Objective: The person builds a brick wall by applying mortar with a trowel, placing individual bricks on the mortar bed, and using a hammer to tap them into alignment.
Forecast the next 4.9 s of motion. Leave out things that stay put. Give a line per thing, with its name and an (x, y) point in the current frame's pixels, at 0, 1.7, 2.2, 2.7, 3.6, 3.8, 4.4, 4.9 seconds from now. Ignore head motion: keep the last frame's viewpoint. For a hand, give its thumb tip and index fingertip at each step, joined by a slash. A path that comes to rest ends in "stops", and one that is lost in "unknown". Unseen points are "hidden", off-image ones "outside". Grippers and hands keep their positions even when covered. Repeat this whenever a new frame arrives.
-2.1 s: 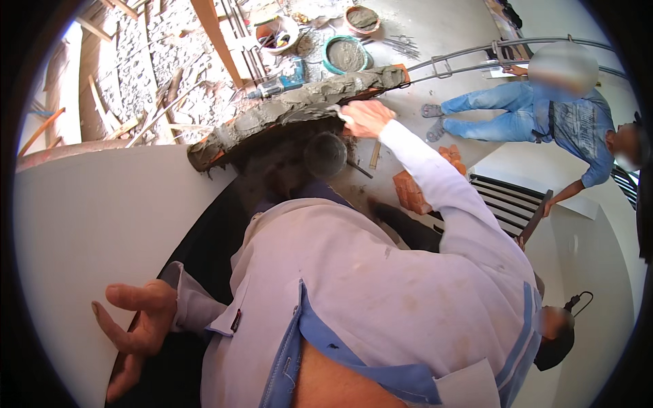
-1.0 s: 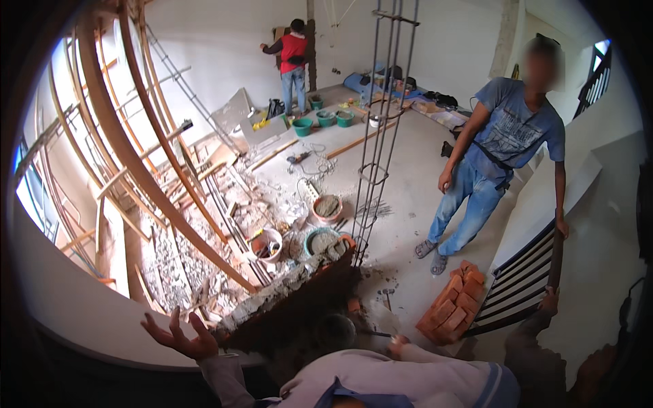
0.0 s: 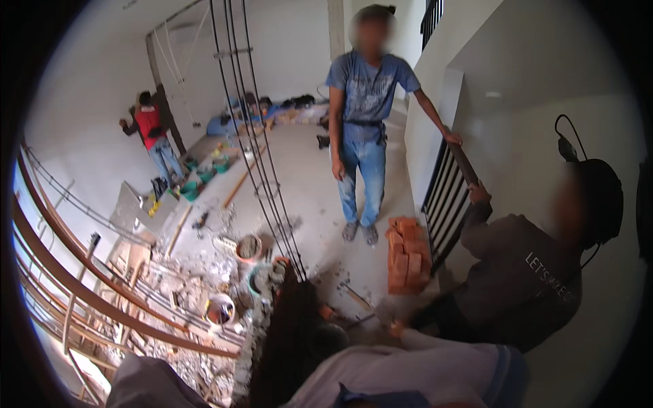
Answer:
metal trowel with wooden handle: (388, 314) (376, 313) (391, 324) (387, 320) (365, 328) (370, 328) (335, 333) (344, 352)
right hand: (384, 325)/(389, 315) (377, 332)/(382, 328) (387, 341)/(394, 335) (387, 338)/(390, 335) (369, 342)/(373, 338) (374, 341)/(378, 335) (344, 332)/(343, 330) (347, 356)/(349, 354)

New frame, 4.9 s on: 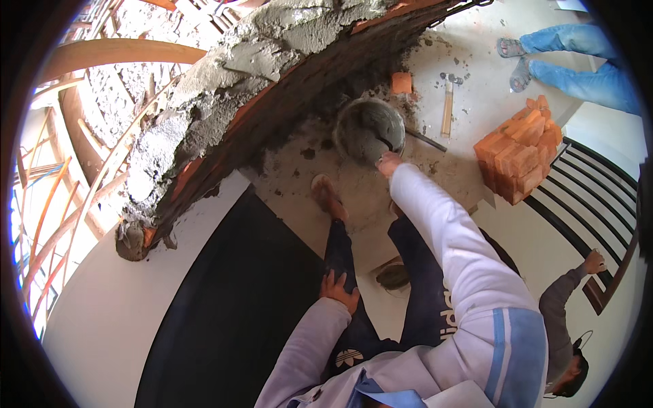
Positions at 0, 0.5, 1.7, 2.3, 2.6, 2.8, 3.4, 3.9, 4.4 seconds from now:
metal trowel with wooden handle: (377, 152) (372, 141) (151, 217) (165, 246) (204, 204) (120, 213) (122, 171) (180, 227) (156, 225)
left hand: (356, 290)/(343, 274) (362, 281)/(346, 270) (368, 279)/(358, 262) (352, 269)/(343, 255) (276, 293)/(274, 287) outside unknown
right hand: (376, 163)/(379, 160) (389, 170)/(387, 158) (210, 263)/(195, 233) (205, 271)/(211, 257) (261, 243)/(262, 222) (166, 242)/(141, 231) (151, 169)/(144, 153) (226, 246)/(227, 225) (193, 257)/(202, 233)

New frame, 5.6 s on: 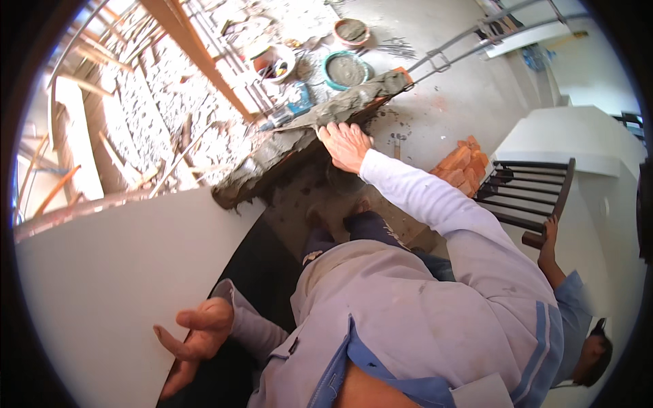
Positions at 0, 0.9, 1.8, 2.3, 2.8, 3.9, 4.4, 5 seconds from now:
metal trowel with wooden handle: (306, 128) (361, 175) (349, 179) (432, 98) (423, 108) (365, 153) (347, 181) (372, 164)
left hand: (177, 314)/(152, 318) (341, 267)/(330, 250) (345, 263)/(333, 255) (350, 257)/(339, 251) (354, 256)/(343, 251) (349, 264)/(339, 259) (343, 272)/(333, 266) (347, 265)/(337, 258)
right hand: (331, 145)/(329, 136) (364, 185)/(364, 185) (361, 200)/(359, 195) (446, 119)/(443, 110) (428, 130)/(426, 131) (369, 175)/(366, 177) (349, 189)/(350, 187) (392, 185)/(391, 178)

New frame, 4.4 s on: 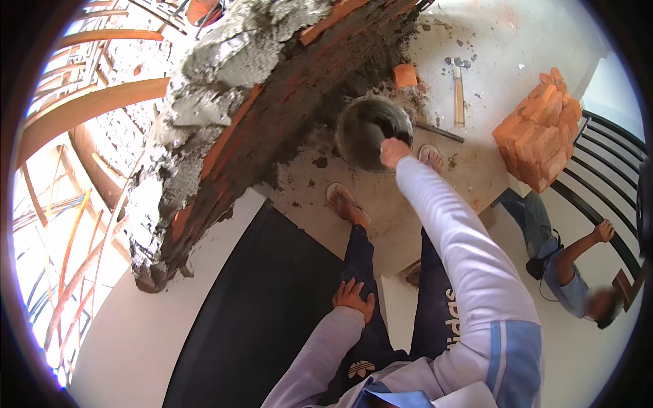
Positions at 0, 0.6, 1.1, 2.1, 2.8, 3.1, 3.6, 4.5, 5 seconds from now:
metal trowel with wooden handle: (380, 141) (410, 136) outside outside (254, 172) (234, 184) (182, 283) outside hidden
left hand: (370, 299)/(359, 285) (377, 288)/(365, 273) (386, 283)/(374, 270) (349, 280)/(337, 271) (309, 283)/(309, 274) (314, 277)/(317, 268) (307, 276)/(314, 274) (312, 266)/(316, 259) (305, 279)/(310, 272)
right hand: (383, 155)/(385, 149) (452, 184)/(450, 164) (539, 35)/(544, 25) (515, 44)/(523, 44) (299, 217)/(313, 232) (283, 237)/(312, 223) (207, 301)/(222, 308) outside unknown

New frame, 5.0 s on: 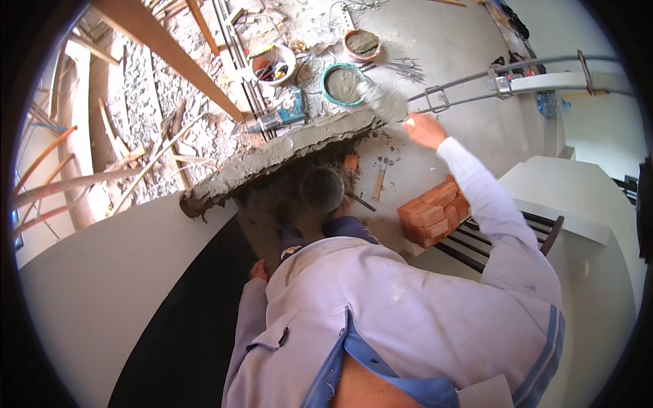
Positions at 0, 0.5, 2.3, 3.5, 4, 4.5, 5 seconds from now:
metal trowel with wooden handle: (390, 105) (396, 129) (384, 126) (232, 203) (335, 150) (347, 178) (437, 241)
left hand: (263, 261)/(266, 260) (268, 241)/(271, 241) (254, 256)/(256, 256) (265, 264)/(268, 265) (260, 264)/(260, 261) (238, 257)/(237, 245) (278, 238)/(272, 230)
right hand: (402, 127)/(407, 126) (406, 146)/(411, 147) (387, 157)/(392, 148) (250, 208)/(250, 197) (349, 167)/(352, 165) (350, 211)/(353, 207) (416, 242)/(421, 246)

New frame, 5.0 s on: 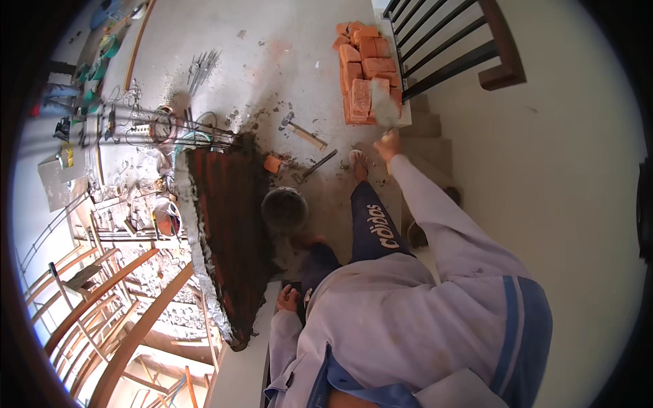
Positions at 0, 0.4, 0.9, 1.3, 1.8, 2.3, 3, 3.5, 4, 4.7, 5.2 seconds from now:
metal trowel with wooden handle: (386, 112) (390, 89) (403, 86) (353, 115) (284, 186) (223, 159) (327, 161) (294, 167) (186, 162) (175, 165) (179, 181)
red clay brick: hidden (376, 95) (385, 98) (321, 152) (276, 245) (218, 221) (184, 173) (187, 171) (188, 167) (188, 179) (187, 175)
left hand: (293, 290)/(289, 286) (347, 249)/(343, 250) (337, 195)/(332, 196) (325, 161)/(316, 150) (248, 250)/(278, 223) (246, 244)/(199, 222) (198, 186)/(172, 178) (201, 186)/(175, 176) (203, 185)/(177, 173) (205, 190)/(169, 182) (205, 195)/(179, 194)
right hand: (372, 144)/(384, 134) (378, 104)/(395, 97) (389, 104)/(395, 103) (345, 180)/(346, 158) (287, 238)/(294, 230) (227, 221)/(236, 212) (344, 193)/(354, 193) (319, 194)/(329, 188) (207, 183)/(197, 164) (199, 186)/(189, 168) (205, 195)/(192, 179)

